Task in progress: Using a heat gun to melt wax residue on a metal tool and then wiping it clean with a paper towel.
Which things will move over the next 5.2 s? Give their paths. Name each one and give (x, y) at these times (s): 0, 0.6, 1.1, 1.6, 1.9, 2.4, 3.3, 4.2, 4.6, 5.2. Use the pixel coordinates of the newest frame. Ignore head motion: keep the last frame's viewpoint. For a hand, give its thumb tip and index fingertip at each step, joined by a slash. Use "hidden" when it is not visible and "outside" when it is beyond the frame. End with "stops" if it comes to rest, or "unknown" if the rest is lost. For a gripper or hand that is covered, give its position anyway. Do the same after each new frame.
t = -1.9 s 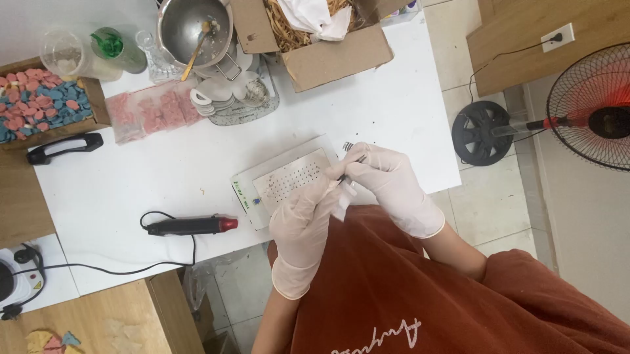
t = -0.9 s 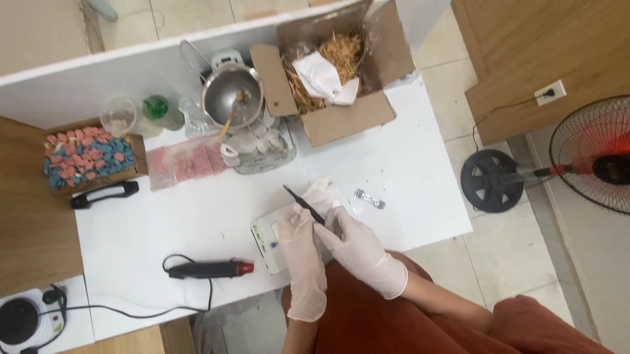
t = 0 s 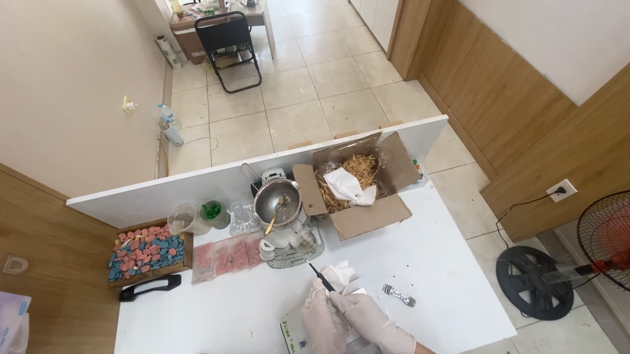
black tweezers: (323, 279) (322, 283) (339, 275) (334, 278) (339, 297) (454, 225) (404, 157) (416, 167) stops
crumpled white paper towel: (338, 274) (322, 265) (330, 263) (338, 265) (313, 271) (329, 283) (393, 308) (407, 325) (377, 339) (364, 342)
small shiny metal tool: (399, 295) (399, 295) (399, 295) (399, 295) (399, 295) (399, 295) (399, 295) (381, 251) (329, 298) (355, 304)
left hand: (316, 283)/(323, 276) (301, 274)/(310, 263) (309, 270)/(316, 259) (328, 287)/(328, 265) (293, 287)/(304, 281) (314, 279)/(328, 279) (384, 313)/(384, 306) (392, 328)/(395, 323) (363, 342)/(362, 341) outside
right hand: (333, 297)/(335, 318) (339, 301)/(348, 324) (353, 297)/(353, 305) (356, 290)/(355, 305) (361, 303)/(361, 329) (450, 253)/(440, 252) (404, 173)/(407, 166) (385, 255)/(387, 253) (337, 299)/(334, 293) (367, 345)/(358, 337)

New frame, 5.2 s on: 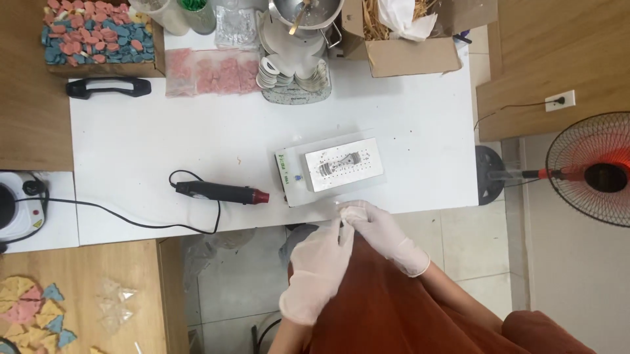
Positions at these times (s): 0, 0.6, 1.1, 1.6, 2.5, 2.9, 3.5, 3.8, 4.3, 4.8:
crumpled white paper towel: (349, 213) (382, 167) (414, 158) (402, 160) (404, 168) (404, 166) (399, 168) (398, 171) (392, 176) (393, 174)
black heat gun with red nozzle: (222, 193) (222, 193) (235, 210) (228, 208) (284, 194) (283, 198) (284, 202) stops
left hand: (348, 233)/(337, 231) (407, 332)/(371, 297) (220, 204)/(218, 216) (207, 194)/(196, 196) (233, 194)/(241, 182) (239, 197)/(242, 187) (233, 203)/(250, 191) (226, 212)/(246, 196) (227, 214)/(246, 196) (226, 219)/(240, 201)
right hand: (349, 216)/(341, 208) (377, 165)/(370, 161) (410, 153)/(404, 146) (400, 163)/(389, 150) (403, 167)/(394, 158) (403, 168)/(394, 159) (396, 171)/(389, 164) (394, 173)/(387, 167) (391, 177)/(382, 170) (394, 180)/(383, 173)

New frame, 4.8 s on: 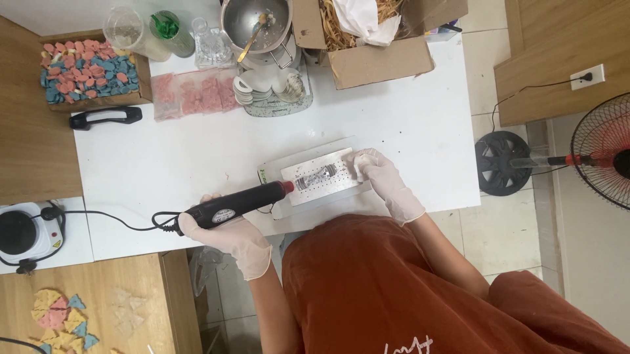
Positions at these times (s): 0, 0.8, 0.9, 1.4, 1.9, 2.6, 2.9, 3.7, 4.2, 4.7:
left hand: (180, 220)/(200, 202) (183, 219)/(204, 202) (183, 218)/(202, 203) (183, 218)/(200, 203) (183, 218)/(202, 202) (182, 217)/(204, 200) (183, 215)/(203, 199) (188, 211)/(208, 195) stops

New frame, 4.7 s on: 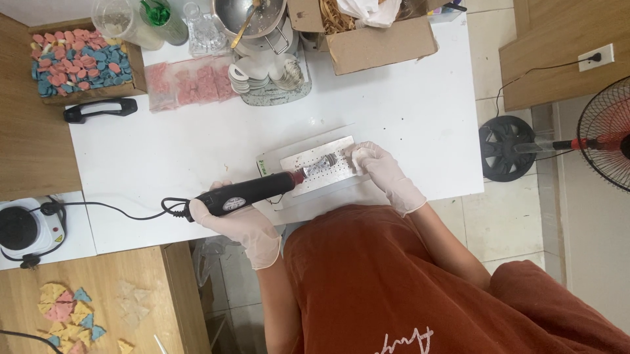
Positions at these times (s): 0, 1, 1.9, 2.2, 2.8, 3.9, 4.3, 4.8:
crumpled white paper towel: (359, 155) (360, 155) (364, 155) (366, 154) (371, 152) stops
black heat gun with red nozzle: (244, 193) (251, 186) (257, 176) (259, 173) (264, 169) (267, 163) (268, 157) (271, 158)
left hand: (191, 207)/(208, 191) (197, 196)/(220, 179) (204, 181)/(227, 166) (207, 177)/(230, 162) (215, 168)/(235, 158) (219, 160)/(239, 149) (220, 153)/(242, 141) (222, 152)/(245, 143)
right hand: (361, 161)/(350, 156) (359, 159)/(351, 155) (364, 159)/(356, 154) (365, 157)/(357, 151) (370, 156)/(361, 148) stops

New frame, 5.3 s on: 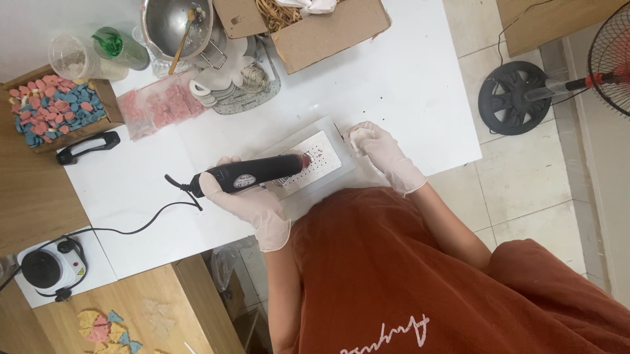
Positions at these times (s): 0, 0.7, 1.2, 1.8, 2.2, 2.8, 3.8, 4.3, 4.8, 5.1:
black heat gun with red nozzle: (251, 172) (248, 170) (249, 173) (251, 172) (243, 177) (240, 178) (226, 190) (223, 197) (226, 194) (227, 194)
left hand: (201, 180)/(222, 165) (199, 177)/(221, 161) (207, 176)/(221, 165) (211, 171)/(226, 160) (201, 177)/(217, 168) (199, 178)/(215, 171) (182, 191)/(196, 185) (170, 210)/(194, 190) (173, 204)/(196, 187) (176, 205)/(198, 187)

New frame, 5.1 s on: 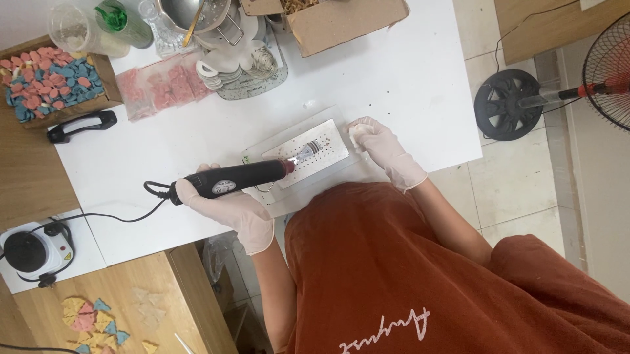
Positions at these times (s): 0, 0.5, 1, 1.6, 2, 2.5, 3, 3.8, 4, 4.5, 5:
crumpled white paper towel: (358, 133) (361, 131) (358, 134) (357, 133) (357, 135) (355, 139) (351, 142) (290, 154) (292, 161) (329, 165) (311, 130)
black heat gun with red nozzle: (232, 179) (232, 179) (231, 179) (232, 179) (229, 181) (217, 195) (221, 199) (219, 202) (225, 196) (218, 195) (218, 195)
left hand: (180, 187)/(201, 171) (177, 188)/(201, 171) (177, 189)/(200, 171) (177, 189)/(201, 171) (167, 195)/(195, 176) (153, 211)/(180, 195) (167, 204)/(185, 196) (177, 196)/(195, 196) (192, 185)/(199, 197) (271, 171)/(258, 167) (297, 168)/(287, 152)
right hand: (358, 138)/(348, 132) (358, 139)/(350, 125) (354, 136)/(346, 130) (354, 136)/(346, 130) (354, 137)/(347, 134) (352, 141)/(344, 137) (348, 143)/(340, 141) (283, 157)/(292, 152) (283, 159)/(294, 162) (346, 160)/(349, 162) (323, 159)/(306, 137)

